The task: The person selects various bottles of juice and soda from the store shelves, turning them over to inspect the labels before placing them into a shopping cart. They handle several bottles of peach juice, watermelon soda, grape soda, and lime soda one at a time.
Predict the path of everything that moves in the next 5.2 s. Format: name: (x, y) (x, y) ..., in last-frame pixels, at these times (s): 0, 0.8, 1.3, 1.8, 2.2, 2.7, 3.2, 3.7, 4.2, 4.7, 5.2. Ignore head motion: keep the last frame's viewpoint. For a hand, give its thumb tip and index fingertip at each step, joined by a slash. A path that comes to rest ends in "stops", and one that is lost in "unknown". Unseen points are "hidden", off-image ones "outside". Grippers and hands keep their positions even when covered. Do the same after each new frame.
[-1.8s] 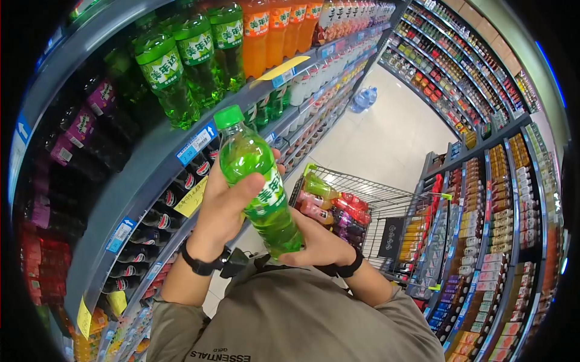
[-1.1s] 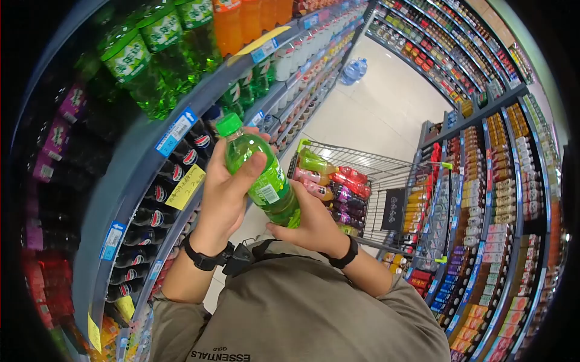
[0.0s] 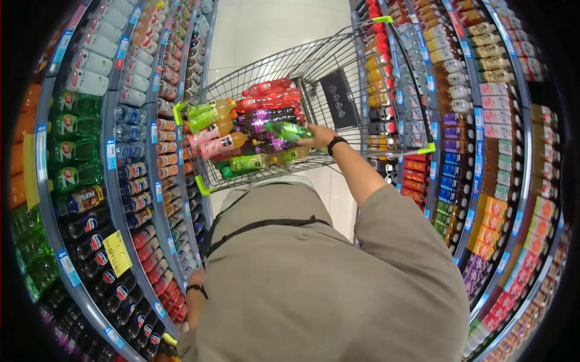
green soda bottle: (290, 132) (283, 155) (301, 131) stops
green soda bottle: (38, 276) (38, 276) (38, 276) (38, 276) hidden (74, 300) (88, 190) (120, 159) (170, 136) (285, 110) (279, 103)
left hand: (204, 268)/(203, 271) (209, 255)/(202, 252) (164, 232)/(144, 224) (107, 251)/(80, 254) unknown
right hand: (298, 145)/(307, 130) (290, 146)/(293, 141) (326, 130)/(320, 126) (286, 103)/(279, 98) (222, 111)/(209, 103) (146, 195)/(118, 160) (119, 227)/(116, 203) (152, 195)/(139, 151) (198, 156)/(191, 123) (303, 117)/(301, 100) (294, 101)/(293, 89)

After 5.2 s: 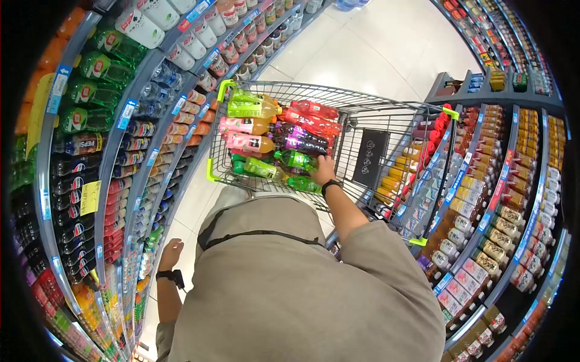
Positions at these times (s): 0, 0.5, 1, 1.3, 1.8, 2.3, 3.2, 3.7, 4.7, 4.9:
green soda bottle: hidden hidden hidden hidden (47, 206) (64, 194) (158, 142) (312, 144) (327, 134) (327, 134)
left hand: (182, 243)/(179, 239) (148, 211)/(140, 202) unknown
right hand: (311, 170)/(319, 159) (328, 138)/(330, 132) (258, 145)/(258, 134) (207, 174)/(208, 163) (99, 255)/(67, 195) (87, 248)/(86, 215) (189, 184)/(189, 143) (334, 160)/(331, 145) (347, 102)/(355, 95) (347, 77)/(353, 63)

